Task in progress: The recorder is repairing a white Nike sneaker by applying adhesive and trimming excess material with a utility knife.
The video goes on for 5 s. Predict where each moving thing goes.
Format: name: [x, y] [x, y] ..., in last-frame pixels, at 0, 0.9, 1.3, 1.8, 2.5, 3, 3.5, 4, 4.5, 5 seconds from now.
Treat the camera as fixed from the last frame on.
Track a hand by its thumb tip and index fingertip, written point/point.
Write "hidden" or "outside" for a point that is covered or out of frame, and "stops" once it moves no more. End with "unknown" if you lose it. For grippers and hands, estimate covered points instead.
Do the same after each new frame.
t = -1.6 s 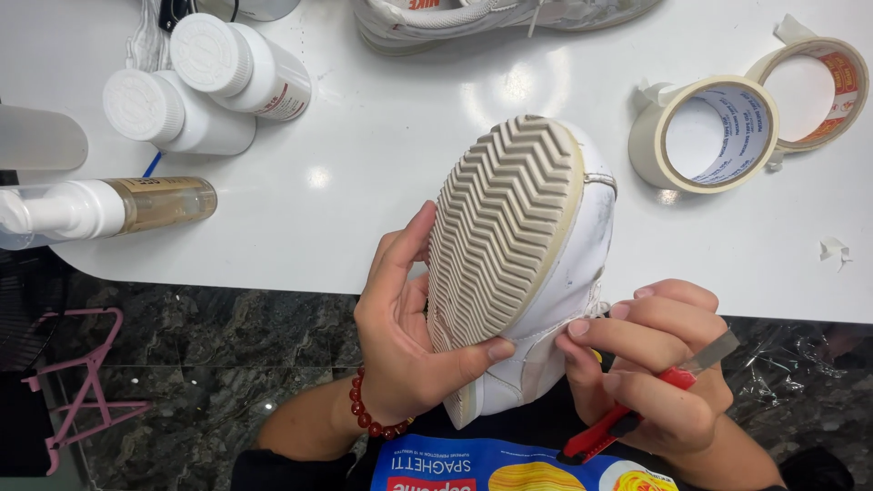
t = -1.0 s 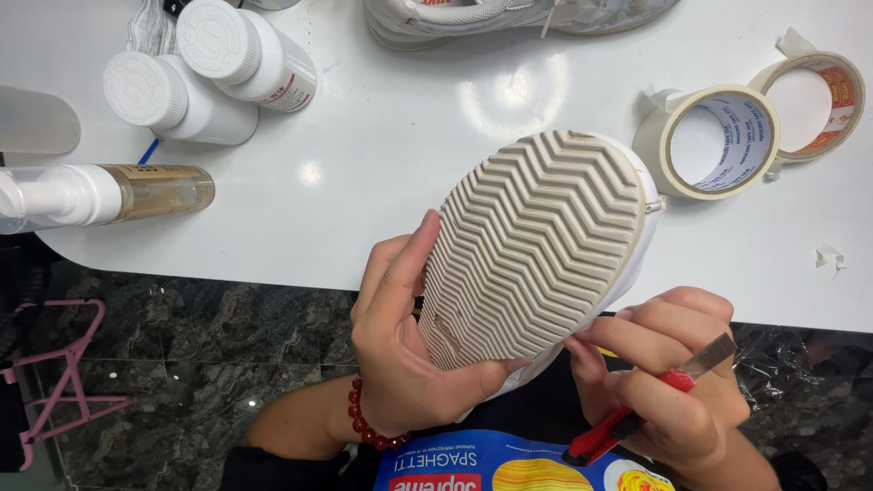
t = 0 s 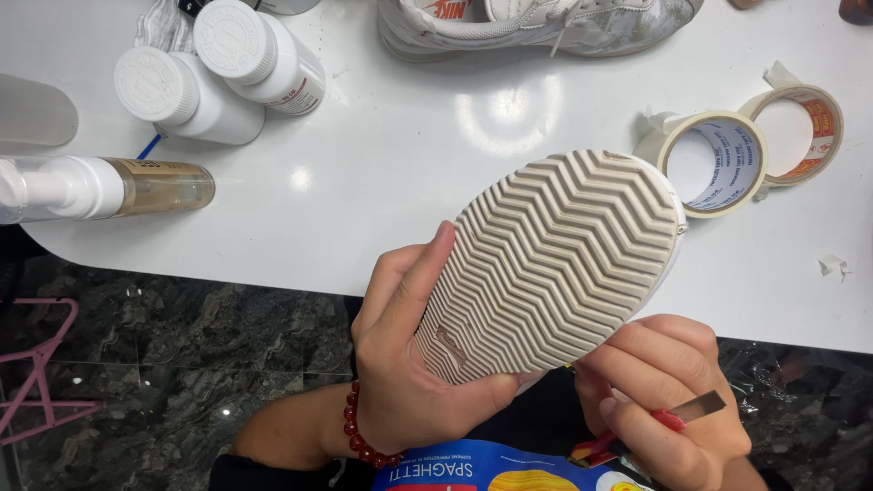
white sneaker with pink swoosh: [543, 276] [533, 297] [529, 305] [511, 319] [508, 325] [519, 329] [548, 279] [543, 279] [549, 276] [535, 282]
red utility knife: [651, 428] [657, 429] [628, 435] [615, 435] [584, 438] [588, 440] [672, 423] [659, 430] [662, 417] [695, 388]
left hand: [526, 367]/[447, 229] [534, 358]/[476, 214] [543, 356]/[480, 218] [535, 350]/[477, 223] [534, 353]/[477, 233] [533, 360]/[484, 233] [520, 344]/[476, 207] [509, 345]/[467, 208] [509, 345]/[459, 222] [505, 330]/[464, 195]
right hand: [565, 374]/[619, 398] [561, 372]/[618, 393] [575, 381]/[595, 400] [566, 382]/[581, 402] [557, 392]/[565, 418] [567, 395]/[566, 415] [575, 368]/[654, 388] [582, 360]/[640, 397] [585, 352]/[640, 385] [596, 340]/[681, 352]

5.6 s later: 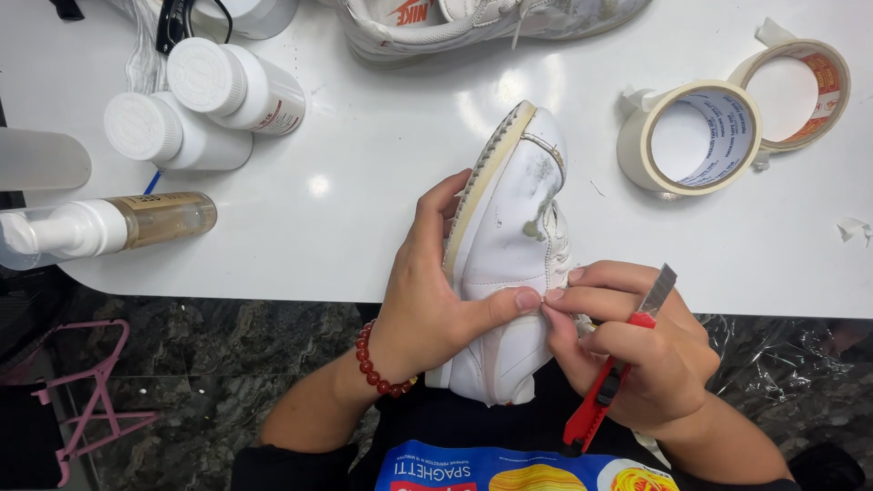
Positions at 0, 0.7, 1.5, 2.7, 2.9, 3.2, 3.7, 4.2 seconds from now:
white sneaker with pink swoosh: [505, 259] [560, 252] [501, 157] [519, 137] [517, 138] stops
red utility knife: [615, 366] [677, 367] outside [644, 231] [643, 229] [637, 226] [638, 233] [628, 229]
left hand: [535, 300]/[466, 174] [584, 287]/[527, 155] [513, 150]/[469, 45] [529, 157]/[483, 71] [527, 155]/[482, 70] [525, 155]/[480, 74] [519, 159]/[477, 75] [518, 154]/[478, 73]
right hand: [543, 309]/[595, 329] [599, 296]/[673, 320] [814, 242]/[775, 178] [606, 219]/[640, 192] [602, 222]/[638, 192] [596, 217]/[632, 190] [603, 229]/[636, 192] [593, 228]/[629, 195]

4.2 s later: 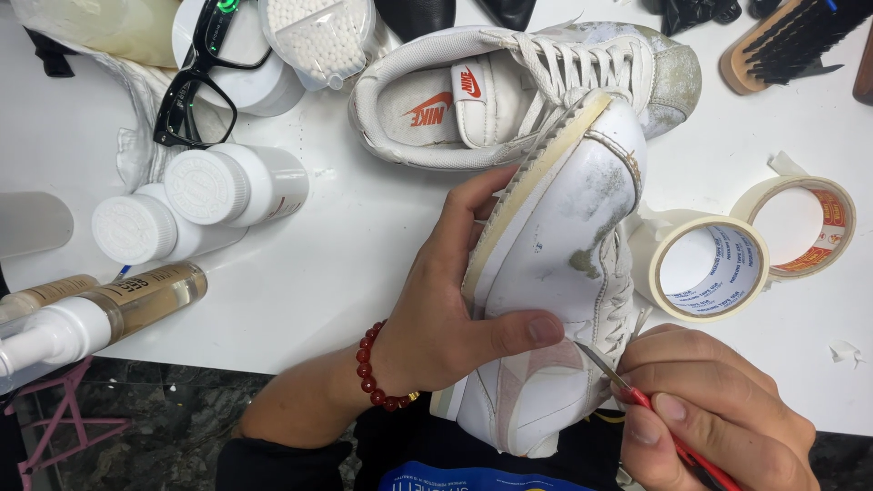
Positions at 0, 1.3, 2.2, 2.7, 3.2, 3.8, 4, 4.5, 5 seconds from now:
white sneaker with pink swoosh: [552, 277] [543, 277] [540, 278] [541, 278] [529, 270] [532, 264] [531, 262] stops
red utility knife: [668, 427] [651, 433] [630, 433] [638, 433] [637, 431] [637, 424] [635, 424] stops
left hand: [558, 329]/[512, 179] [553, 324]/[505, 173] [551, 324]/[503, 173] [539, 332]/[499, 181] [532, 323]/[494, 179] [537, 323]/[493, 178] [536, 323]/[489, 176] [527, 318]/[488, 177] [519, 318]/[484, 177]
right hand: [627, 402]/[675, 390] [621, 405]/[661, 407] [605, 401]/[626, 411] [618, 408]/[641, 410] [616, 406]/[638, 411] [615, 408]/[644, 403] [615, 403]/[648, 407] [614, 404]/[640, 408] [618, 405]/[643, 415]

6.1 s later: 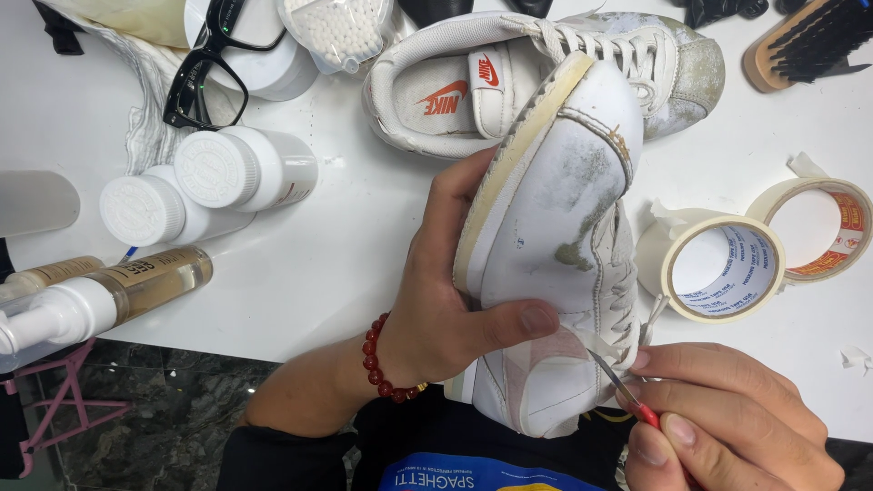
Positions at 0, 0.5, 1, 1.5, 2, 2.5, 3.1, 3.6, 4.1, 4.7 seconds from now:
white sneaker with pink swoosh: [548, 255] [544, 251] [547, 256] [553, 255] [570, 251] [562, 256] [556, 255] [525, 267] [518, 264] [523, 319]
red utility knife: [659, 431] [660, 431] [665, 437] [712, 428] [733, 420] [763, 411] [863, 369] [829, 287] [798, 252] outside
trimmed scrap of masking tape: [589, 342] [592, 340] [598, 346] [612, 347] [618, 347] [649, 344] hidden hidden hidden [829, 261]
left hand: [552, 319]/[505, 155] [549, 315]/[501, 164] [551, 321]/[502, 170] [566, 330]/[506, 168] [578, 342]/[501, 167] [568, 339]/[502, 170] [544, 328]/[504, 171] [502, 348]/[515, 202] [506, 330]/[487, 192] [485, 365]/[413, 188]
right hand: [633, 415]/[667, 409] [638, 401]/[664, 416] [648, 408]/[675, 428] [621, 357]/[686, 362] [630, 371]/[705, 369] [688, 354]/[759, 358] [763, 276]/[813, 286] [779, 210]/[836, 223] [783, 195]/[797, 188] [840, 389]/outside

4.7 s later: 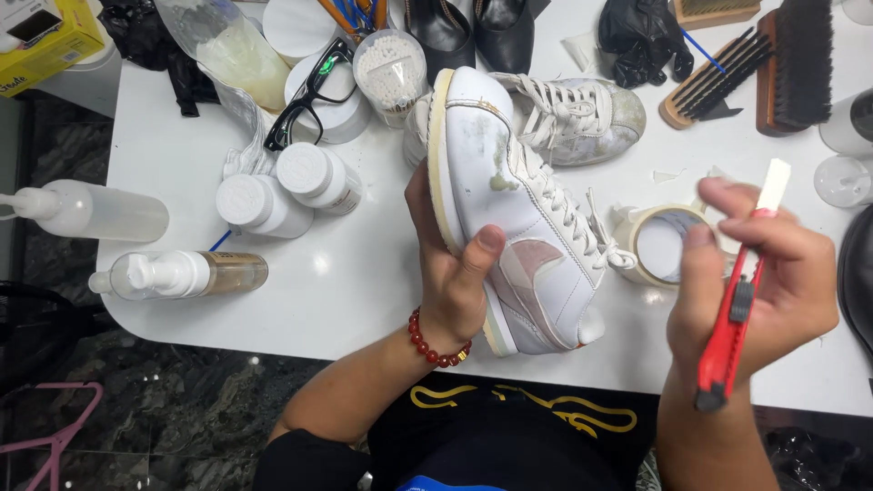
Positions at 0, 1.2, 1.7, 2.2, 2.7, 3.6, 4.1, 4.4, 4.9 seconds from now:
white sneaker with pink swoosh: [510, 215] [508, 313] [502, 376] [497, 376] [497, 401] [504, 360] [531, 312] [538, 311] [552, 308]
red utility knife: [739, 293] [642, 468] [633, 485] outside outside outside [629, 488] [644, 477] [659, 462]
left hand: [490, 230]/[439, 152] [530, 401]/[418, 264] [549, 367]/[442, 311] [538, 390]/[404, 318] [530, 372]/[438, 323] [557, 457]/[396, 322] [555, 445]/[426, 277] [550, 443]/[438, 269] [585, 462]/[432, 314]
right hand: [702, 240]/[723, 229] [565, 381]/[632, 432] [569, 402]/[616, 451] [566, 415]/[626, 455] [569, 420]/[622, 474] [552, 417]/[612, 463] [563, 402]/[614, 449] [554, 398]/[643, 432] [562, 420]/[660, 410]

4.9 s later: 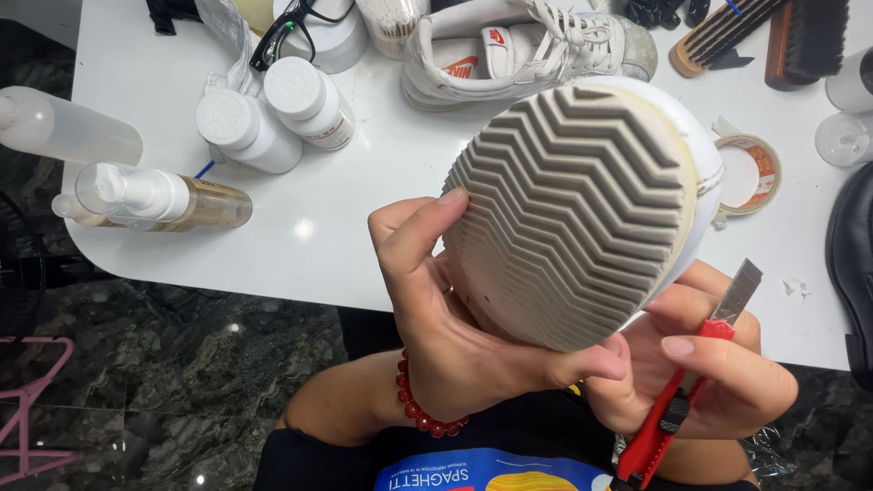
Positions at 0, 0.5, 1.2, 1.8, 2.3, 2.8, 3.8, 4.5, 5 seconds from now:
white sneaker with pink swoosh: [580, 221] [568, 199] [522, 202] [526, 209] [510, 219] [513, 224] [528, 263] [517, 306] [509, 292]
red utility knife: [686, 379] [679, 360] [640, 344] [669, 335] [619, 396] [649, 400] [785, 383] [675, 388] [695, 370]
left hand: [611, 379]/[455, 218] [607, 361]/[449, 218] [566, 283]/[431, 143] [562, 287]/[425, 155] [541, 269]/[407, 142] [542, 269]/[404, 139] [475, 199]/[493, 163] [479, 260]/[497, 214] [520, 326]/[472, 204]
right hand: [580, 347]/[688, 327] [579, 339]/[688, 310] [575, 302]/[634, 281] [616, 302]/[648, 274] [586, 378]/[631, 376] [638, 400]/[686, 386] [850, 446]/[786, 329] [643, 401]/[637, 385] [673, 385]/[683, 340]

